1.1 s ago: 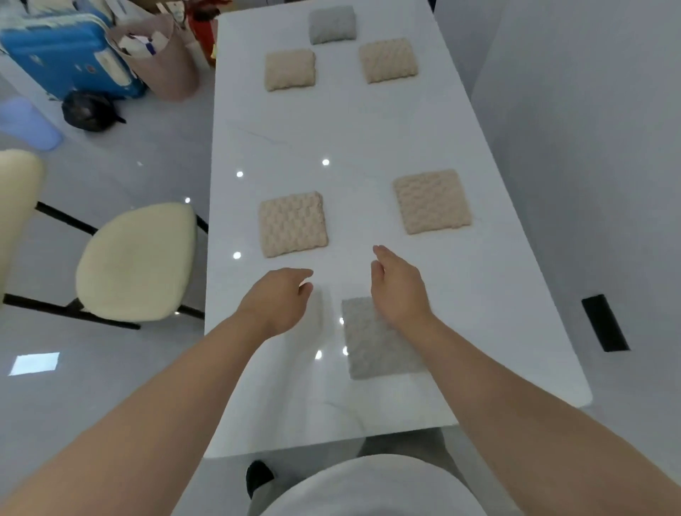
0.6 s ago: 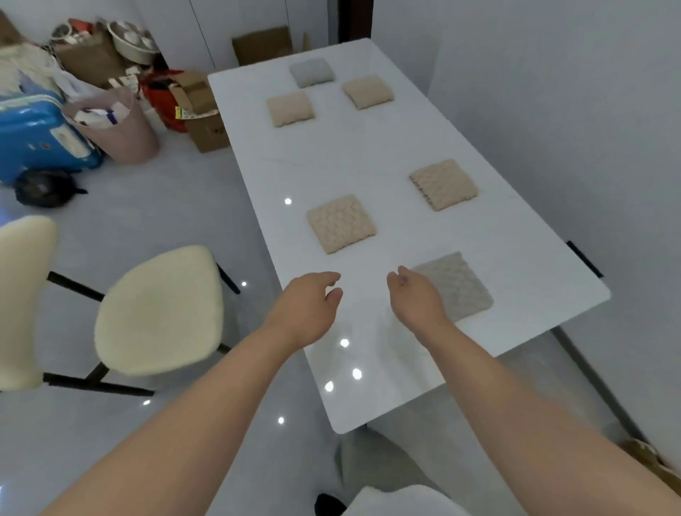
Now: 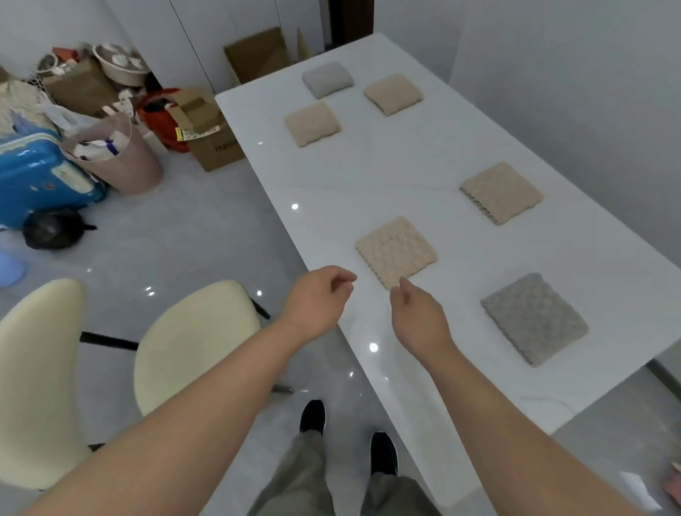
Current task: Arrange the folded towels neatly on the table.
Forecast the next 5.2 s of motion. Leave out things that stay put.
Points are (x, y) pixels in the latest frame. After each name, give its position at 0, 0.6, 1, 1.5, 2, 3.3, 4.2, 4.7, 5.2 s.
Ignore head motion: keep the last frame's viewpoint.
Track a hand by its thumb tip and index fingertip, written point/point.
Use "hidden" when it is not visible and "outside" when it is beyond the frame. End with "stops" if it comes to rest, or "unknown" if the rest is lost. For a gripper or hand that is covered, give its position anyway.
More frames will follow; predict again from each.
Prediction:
beige folded towel: (312, 123) (312, 123) (312, 123) (312, 123) (312, 123) (322, 131) (322, 137) stops
left hand: (346, 280)/(353, 275) (324, 216)/(335, 219) (333, 163)/(341, 166) (304, 127)/(311, 130) (288, 89)/(299, 93) (311, 123)/(330, 113) (325, 100)/(342, 95) (376, 76)/(392, 73) (390, 84)/(403, 80)
right hand: (398, 286)/(403, 275) (372, 208)/(378, 198) (353, 169)/(365, 163) (335, 134)/(349, 136) (321, 121)/(326, 127) (326, 137)/(339, 136) (335, 116)/(355, 115) (395, 95)/(409, 95) (409, 98)/(424, 89)

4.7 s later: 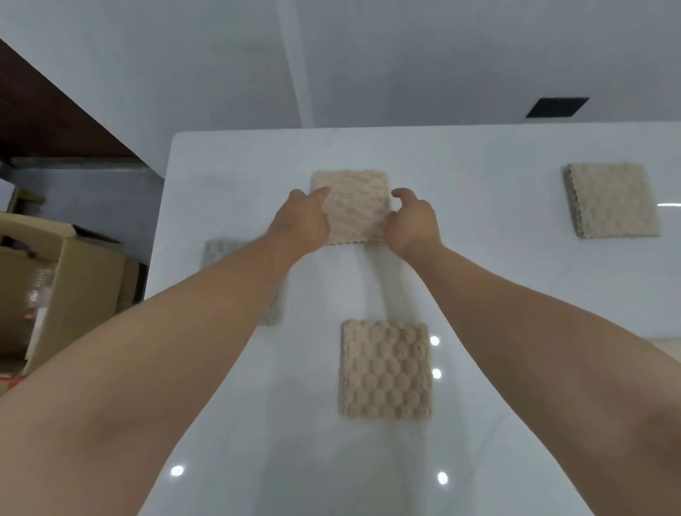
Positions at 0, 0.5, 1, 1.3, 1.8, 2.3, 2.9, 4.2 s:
beige folded towel: (352, 206) (360, 201) (380, 194) stops
left hand: (319, 212)/(323, 184) (332, 198)/(332, 174) (351, 185)/(349, 166) (375, 192)/(365, 166) (355, 166)/(345, 146) (355, 175)/(348, 159) (266, 228)/(270, 209) (209, 262)/(210, 234)
right hand: (396, 216)/(395, 193) (396, 196)/(385, 164) (417, 182)/(423, 159) (392, 185)/(399, 161) (424, 149)/(430, 140) (414, 164)/(417, 152) (369, 208)/(374, 190) (233, 261)/(249, 237)

